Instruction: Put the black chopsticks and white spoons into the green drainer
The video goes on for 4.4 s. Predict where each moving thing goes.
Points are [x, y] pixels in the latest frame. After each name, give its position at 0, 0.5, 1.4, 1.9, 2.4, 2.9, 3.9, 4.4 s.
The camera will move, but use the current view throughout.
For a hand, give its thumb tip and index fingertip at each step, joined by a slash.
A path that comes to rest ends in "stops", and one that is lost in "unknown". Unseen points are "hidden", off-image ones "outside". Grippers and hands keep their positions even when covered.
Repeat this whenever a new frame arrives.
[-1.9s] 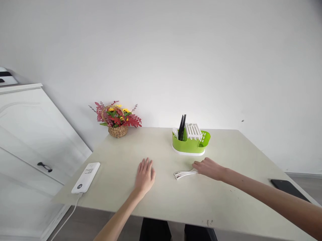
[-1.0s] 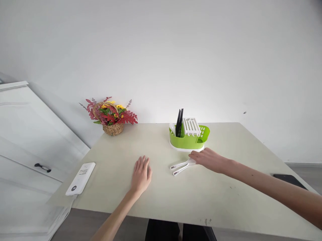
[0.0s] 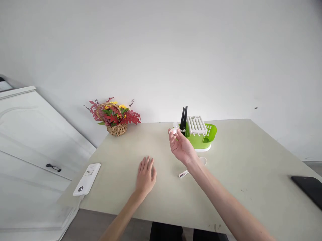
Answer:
white soup spoon: [194, 168] [194, 168] [194, 168] [192, 166] [176, 161] [188, 124] [184, 135] [228, 129]
right hand: [177, 130]/[174, 128] [177, 129]/[175, 127] [194, 150]/[191, 153] [201, 158]/[202, 161] [188, 152]/[185, 156] [196, 119]/[195, 119] [185, 136]/[183, 135] [188, 139]/[187, 123]

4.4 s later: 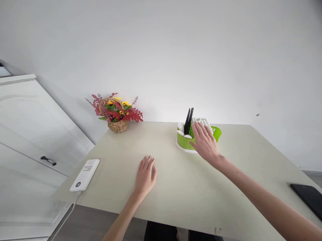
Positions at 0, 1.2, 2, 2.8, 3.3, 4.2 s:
green drainer with white rack: [196, 139] [228, 137] [235, 134] stops
left hand: [154, 168]/[156, 160] [154, 168]/[156, 160] [156, 172]/[156, 161] [159, 180]/[158, 167] stops
right hand: [192, 139]/[192, 123] [230, 135]/[232, 121] [229, 182]/[233, 167] [227, 186]/[230, 174] stops

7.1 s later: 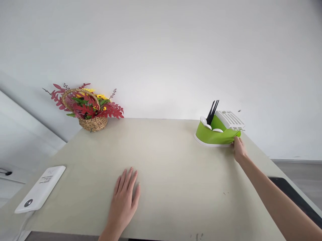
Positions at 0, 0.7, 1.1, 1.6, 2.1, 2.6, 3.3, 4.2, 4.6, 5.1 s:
green drainer with white rack: [213, 134] [197, 140] [176, 149] [174, 149] stops
bunch of black chopsticks: [212, 113] [212, 113] [212, 113] [212, 113] [212, 113] [212, 113] [158, 128] [129, 111] [89, 166] [90, 174]
left hand: [138, 187]/[138, 170] [138, 186]/[137, 170] [138, 188]/[138, 172] [138, 188]/[138, 173] [138, 188]/[138, 173] [132, 170]/[132, 160] [173, 115]/[163, 109] [117, 89]/[121, 86] [107, 135]/[108, 135] [112, 144]/[111, 147]

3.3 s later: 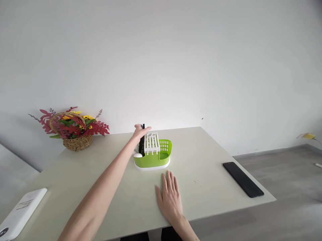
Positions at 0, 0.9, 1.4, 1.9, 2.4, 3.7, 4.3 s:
bunch of black chopsticks: [142, 140] [116, 128] [80, 180] [79, 190] [83, 194] [75, 200] [87, 200]
left hand: [151, 128]/[144, 124] [106, 113]/[109, 110] [96, 151]/[97, 151] [100, 160]/[99, 162] [101, 162]/[101, 164] [109, 162]/[109, 158] [144, 161]/[144, 150]
right hand: [156, 188]/[163, 174] [157, 189]/[161, 175] [157, 191]/[162, 178] [158, 193]/[162, 179] stops

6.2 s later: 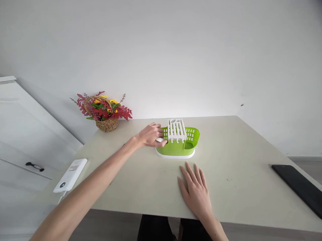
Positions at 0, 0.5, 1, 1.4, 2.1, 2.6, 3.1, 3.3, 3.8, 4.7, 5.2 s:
white soup spoon: hidden hidden hidden hidden hidden [158, 134] [129, 131] [126, 151] [128, 161] [130, 166] [131, 167]
white soup spoon: [159, 140] [160, 141] [160, 134] [160, 131] [162, 132] [159, 126] [132, 129] [130, 147] [133, 156] [136, 158] [132, 163]
white soup spoon: hidden hidden hidden hidden hidden hidden [127, 133] [124, 150] [125, 156] [126, 167] [109, 180]
left hand: [165, 142]/[159, 142] [165, 143]/[158, 140] [165, 136]/[160, 135] [166, 131]/[162, 132] [166, 130]/[163, 132] [161, 116]/[156, 121] [129, 118]/[128, 127] [134, 136]/[128, 142] [138, 147]/[131, 150] [141, 147]/[138, 148] [174, 132]/[172, 123]

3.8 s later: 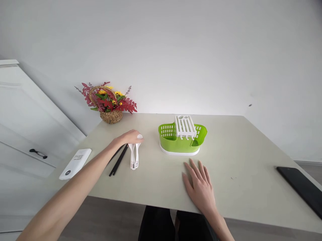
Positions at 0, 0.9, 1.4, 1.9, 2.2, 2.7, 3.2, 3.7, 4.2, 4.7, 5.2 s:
green drainer with white rack: [182, 137] [182, 137] [182, 137] [169, 126] [149, 122] [140, 123] stops
white soup spoon: [132, 153] [135, 158] stops
white soup spoon: [138, 149] [140, 151] [139, 155] stops
white soup spoon: [130, 149] [130, 159] [121, 170] stops
left hand: [142, 141]/[135, 143] [145, 141]/[142, 142] [184, 127]/[181, 118] [174, 121]/[177, 111] [149, 116]/[151, 105] [149, 126]/[145, 114] [179, 191]/[182, 176] [178, 190]/[182, 176] [177, 187]/[181, 175] stops

